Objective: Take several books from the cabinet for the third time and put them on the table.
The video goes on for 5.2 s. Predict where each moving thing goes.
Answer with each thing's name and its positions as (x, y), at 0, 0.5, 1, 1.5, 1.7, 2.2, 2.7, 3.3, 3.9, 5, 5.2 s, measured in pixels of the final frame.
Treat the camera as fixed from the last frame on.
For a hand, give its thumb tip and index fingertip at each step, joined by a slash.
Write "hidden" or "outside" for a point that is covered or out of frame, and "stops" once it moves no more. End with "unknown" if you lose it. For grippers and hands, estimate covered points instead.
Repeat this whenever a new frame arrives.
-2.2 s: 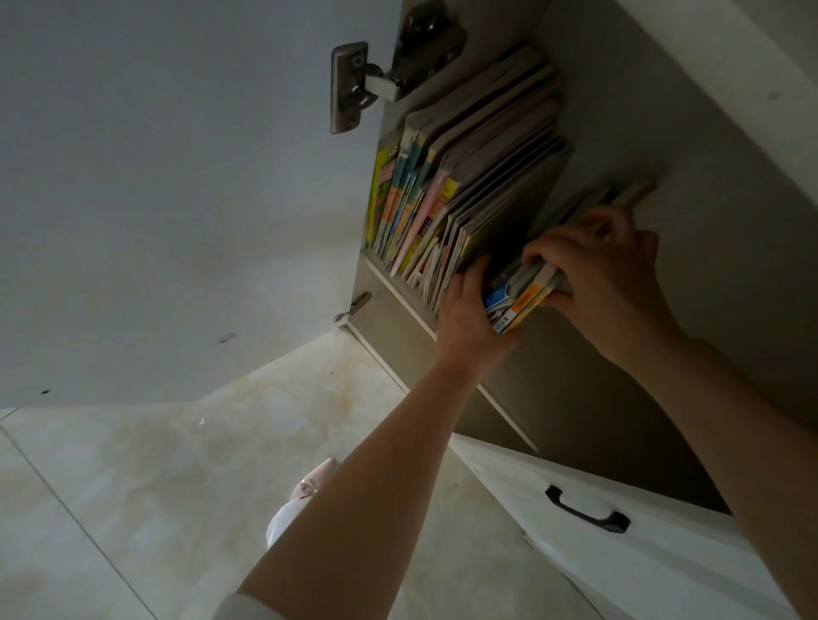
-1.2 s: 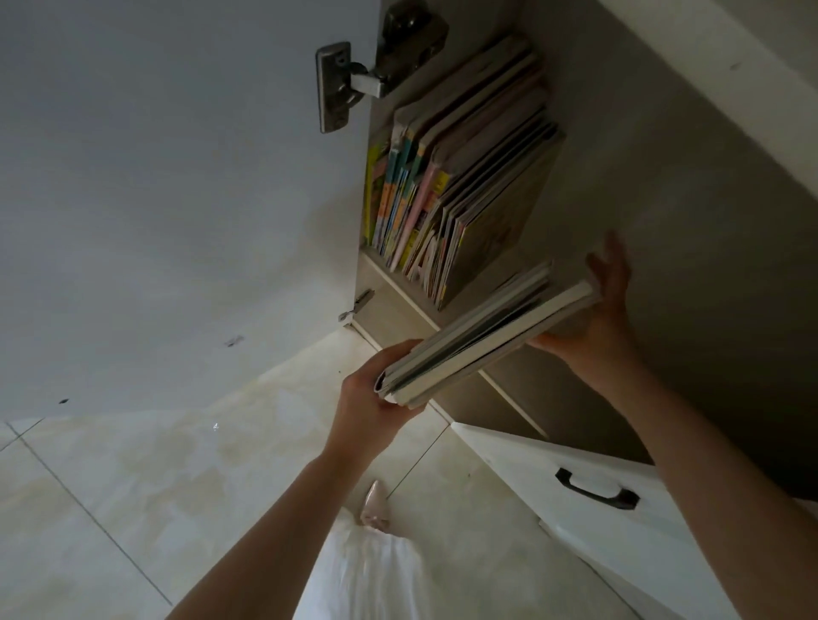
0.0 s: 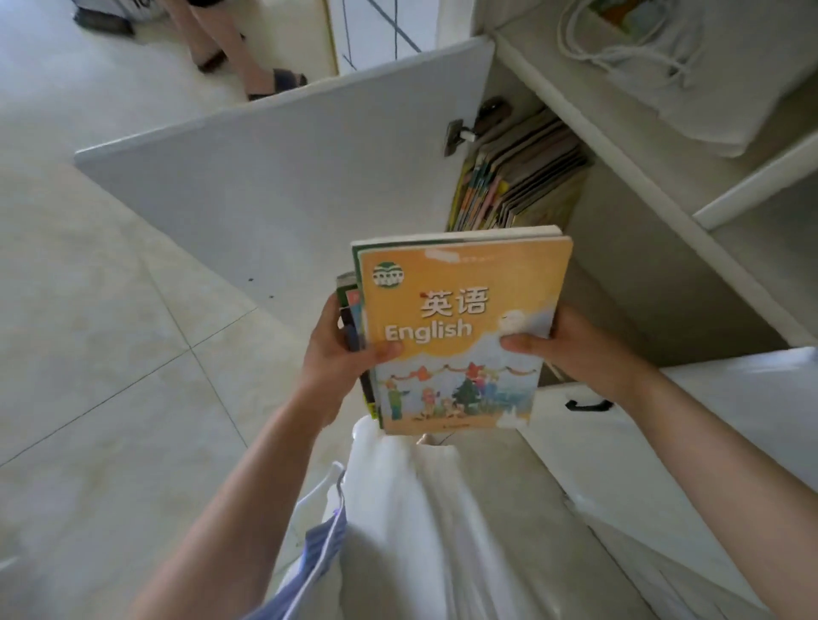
book stack with orange English textbook: (458, 332) (339, 419) outside outside outside outside outside outside outside outside outside
left hand: (400, 355)/(376, 307) (183, 508)/(141, 471) outside outside unknown
right hand: (499, 343)/(496, 302) (318, 439)/(338, 366) outside outside outside unknown

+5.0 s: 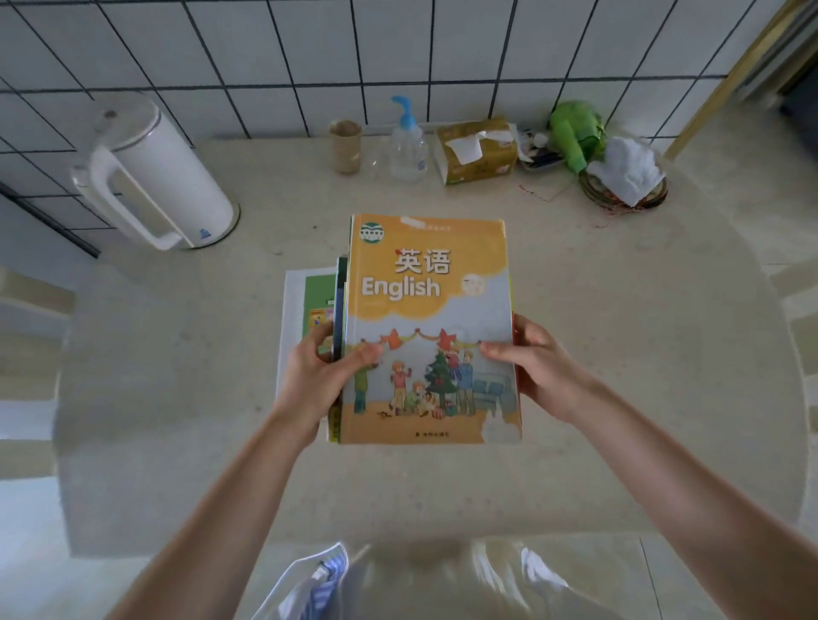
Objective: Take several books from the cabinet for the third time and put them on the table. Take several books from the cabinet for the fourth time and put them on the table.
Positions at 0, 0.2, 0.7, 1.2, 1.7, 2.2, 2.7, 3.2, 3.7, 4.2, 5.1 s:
book stack with orange English textbook: (428, 330) (386, 320) (365, 322) (368, 325) (365, 322) (345, 312) (345, 312) hidden hidden hidden hidden
left hand: (382, 350)/(360, 328) (319, 326)/(311, 320) (293, 325)/(287, 325) (297, 325)/(290, 323) (302, 318)/(280, 283) (447, 436)/(463, 406) outside outside unknown
right hand: (477, 351)/(477, 322) (411, 329)/(417, 309) (374, 316)/(391, 305) (374, 321)/(388, 306) (402, 341)/(419, 308) (525, 505)/(556, 466) outside unknown

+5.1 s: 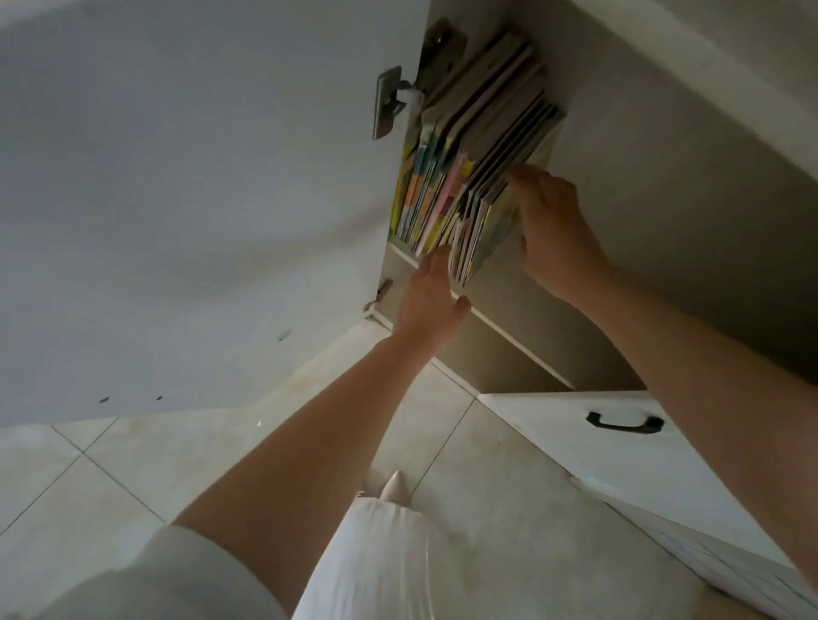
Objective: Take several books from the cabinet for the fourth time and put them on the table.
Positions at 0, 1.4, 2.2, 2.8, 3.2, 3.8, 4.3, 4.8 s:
book stack with Zob at Work picture book: (496, 192) (506, 197) (481, 241) (490, 263) (506, 298) (497, 369) (455, 557) outside
left hand: (466, 295)/(447, 239) (491, 254)/(457, 210) (474, 279)/(445, 251) (427, 307)/(430, 266) (443, 325)/(444, 278) (424, 397)/(435, 343) outside/(309, 491) outside
right hand: (529, 235)/(512, 168) (516, 213)/(494, 184) (498, 239)/(475, 166) (517, 303)/(517, 259) (524, 329)/(533, 283) (535, 412)/(549, 365) (566, 541)/(550, 469) outside

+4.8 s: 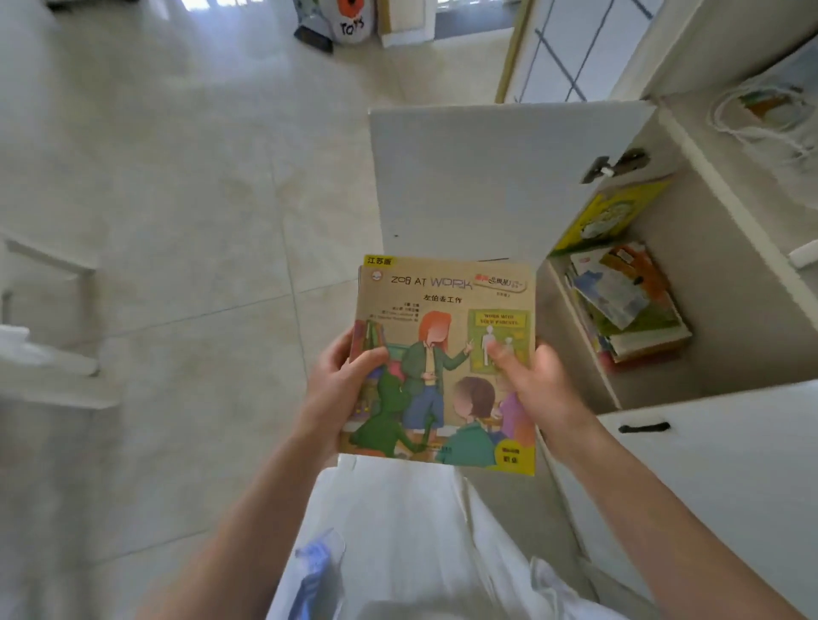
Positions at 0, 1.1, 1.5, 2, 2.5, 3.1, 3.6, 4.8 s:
book stack with Zob at Work picture book: (441, 364) outside outside outside outside outside outside outside
left hand: (387, 354)/(386, 332) outside outside outside outside outside outside outside
right hand: (489, 336)/(498, 336) outside outside outside outside outside outside outside

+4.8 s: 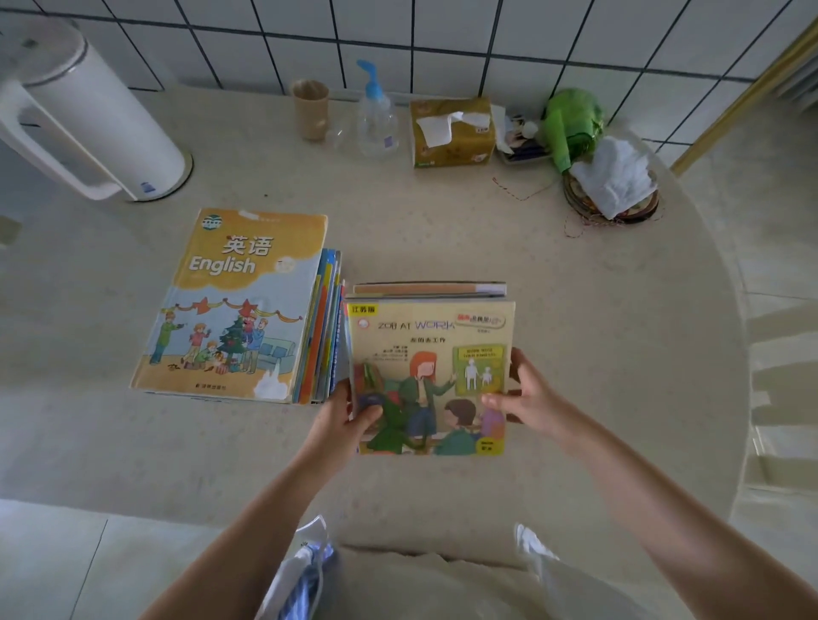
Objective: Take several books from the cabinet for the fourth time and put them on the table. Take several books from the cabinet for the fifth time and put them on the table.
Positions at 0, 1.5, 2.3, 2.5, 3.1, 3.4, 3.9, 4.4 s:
book stack with Zob at Work picture book: (429, 371) (402, 339) (402, 339) (402, 339) hidden hidden hidden hidden
left hand: (378, 406)/(372, 392) (402, 374)/(394, 334) (440, 514)/(459, 500) (440, 584)/(459, 573) outside outside outside unknown
right hand: (481, 396)/(489, 351) (485, 403)/(508, 357) outside/(536, 609) outside outside outside unknown

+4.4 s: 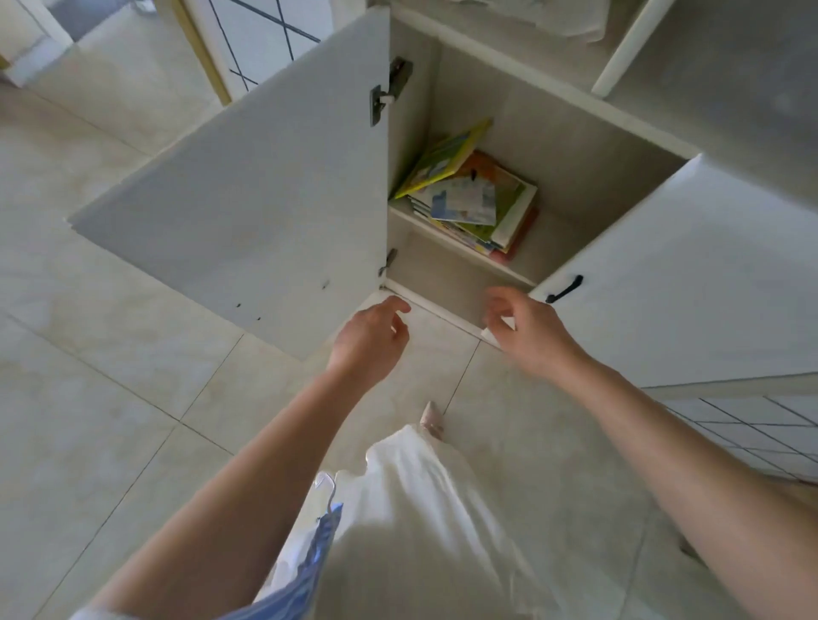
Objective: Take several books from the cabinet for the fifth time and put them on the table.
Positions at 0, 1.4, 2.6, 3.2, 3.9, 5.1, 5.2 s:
book stack with yellow and pink workbooks: (505, 233) (503, 250) (501, 238) (436, 133) (445, 142) (429, 190) (428, 194)
book bunch with thin yellow-green book: (454, 176) (456, 178) (456, 180) (411, 136) (409, 118) stops
left hand: (399, 323)/(409, 307) (440, 194)/(433, 175) (448, 232)/(446, 183) (441, 185)/(411, 170) (456, 212)/(426, 171) (418, 227)/(407, 229) (415, 229)/(406, 230)
right hand: (487, 313)/(488, 291) (494, 210)/(508, 226) (507, 195)/(499, 212) (410, 116)/(438, 118) (428, 132)/(446, 136) (446, 192)/(446, 144) (450, 194)/(440, 164)

